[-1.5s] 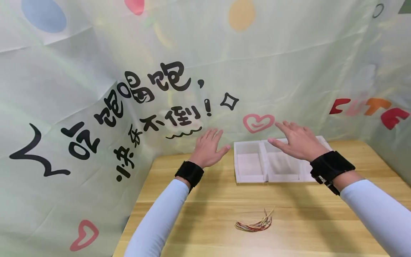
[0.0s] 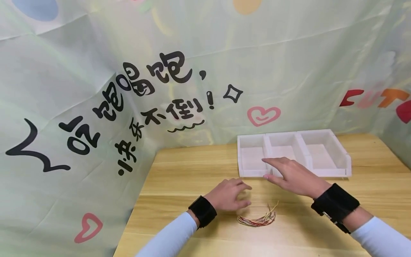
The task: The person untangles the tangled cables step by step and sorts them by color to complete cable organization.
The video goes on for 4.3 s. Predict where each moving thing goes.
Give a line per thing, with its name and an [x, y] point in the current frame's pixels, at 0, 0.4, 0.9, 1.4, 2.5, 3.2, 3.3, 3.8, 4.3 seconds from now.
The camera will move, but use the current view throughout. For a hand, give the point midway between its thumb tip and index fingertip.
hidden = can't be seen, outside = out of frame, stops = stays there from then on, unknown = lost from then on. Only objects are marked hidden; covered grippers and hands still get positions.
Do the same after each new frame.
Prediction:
bundle of colored cables: [258, 221] [259, 221] [261, 217] [257, 191] [258, 173] [263, 179] [264, 182] [252, 181] [246, 180]
thin white cable: hidden hidden hidden hidden hidden [275, 166] [281, 161] [305, 149] [293, 149]
left hand: [255, 197] [251, 224] [251, 219] [258, 191] [267, 180] [266, 188] [267, 192] [260, 192] [257, 190]
right hand: [268, 169] [267, 178] [264, 187] [264, 201] [266, 171] [284, 161] [292, 156] [308, 137] [294, 137]

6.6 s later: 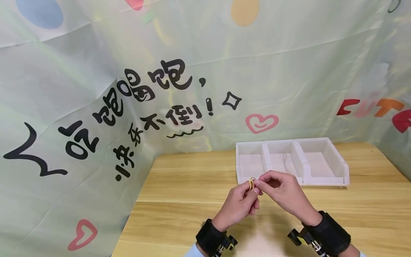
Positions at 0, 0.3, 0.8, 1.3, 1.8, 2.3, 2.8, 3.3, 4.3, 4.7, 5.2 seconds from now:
bundle of colored cables: [252, 184] [252, 184] [253, 184] [254, 187] [259, 188] [247, 186] [233, 179] [224, 179] [230, 178] [232, 179] [234, 180]
thin white cable: hidden hidden [261, 182] [265, 179] [268, 186] [300, 175] [293, 163] [287, 160] [275, 166] stops
left hand: [265, 193] [264, 194] [262, 194] [263, 196] [269, 198] [254, 197] [242, 189] [234, 188] [239, 187] [242, 187] [244, 188]
right hand: [260, 185] [261, 185] [270, 183] [266, 179] [271, 180] [308, 162] [301, 154] [293, 152] [289, 151] [286, 155] [276, 162]

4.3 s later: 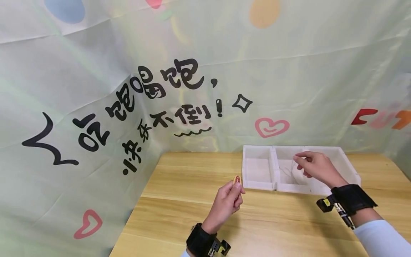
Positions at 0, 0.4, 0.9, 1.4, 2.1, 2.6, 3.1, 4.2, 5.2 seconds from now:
bundle of colored cables: [237, 181] [239, 181] [242, 182] [245, 183] [249, 186] [255, 191] [256, 196] [252, 195] [248, 194]
thin yellow cable: hidden hidden hidden hidden hidden hidden [264, 191] [290, 164] [259, 171]
left hand: [246, 190] [249, 191] [251, 192] [254, 193] [257, 196] [264, 202] [268, 205] [259, 207] [256, 206]
right hand: [298, 158] [295, 161] [284, 168] [275, 174] [262, 185] [259, 186] [260, 191] [297, 159] [273, 164]

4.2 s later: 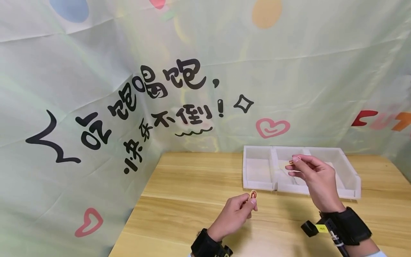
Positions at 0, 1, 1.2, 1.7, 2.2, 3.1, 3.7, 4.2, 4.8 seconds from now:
thin yellow cable: [291, 164] [260, 171] stops
thin white cable: hidden hidden hidden hidden hidden [260, 193] [288, 174] [295, 178] [304, 171]
right hand: [298, 159] [274, 165] [274, 166] [269, 174] [262, 181] [260, 194] [292, 169] [299, 168] [306, 166]

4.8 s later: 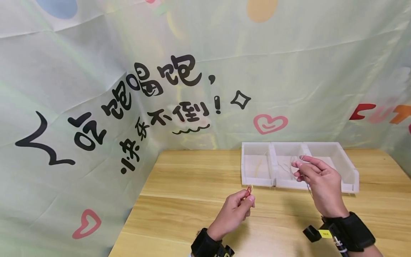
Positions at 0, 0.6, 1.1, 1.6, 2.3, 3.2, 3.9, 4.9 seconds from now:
bundle of colored cables: [249, 191] [250, 191] [250, 192] [250, 192] [251, 191] [252, 191] [255, 192] [260, 201]
thin white cable: [302, 168] [306, 167] [303, 157] [291, 165] stops
left hand: [258, 204] [260, 205] [261, 205] [260, 205] [261, 205] [263, 204] [266, 205] [271, 212]
right hand: [304, 162] [305, 160] [301, 150] [304, 145] [298, 150] [284, 165] [273, 181] [263, 199]

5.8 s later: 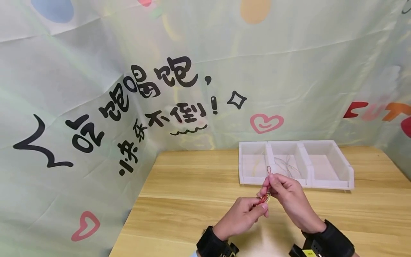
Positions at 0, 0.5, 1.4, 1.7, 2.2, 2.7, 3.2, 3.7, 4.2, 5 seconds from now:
bundle of colored cables: [263, 200] [258, 196] [254, 194] [254, 194] [252, 194] [252, 195] [253, 193] [253, 190] [253, 187] [256, 188]
thin red cable: [268, 183] [290, 168] [318, 157] [323, 154] [325, 156] [318, 176] stops
left hand: [272, 212] [266, 209] [263, 206] [263, 205] [261, 205] [261, 206] [263, 205] [263, 202] [265, 199] [267, 200]
right hand: [272, 182] [290, 172] [322, 162] [327, 158] [331, 148] [330, 152] [322, 157] [314, 162] [302, 168] [275, 186]

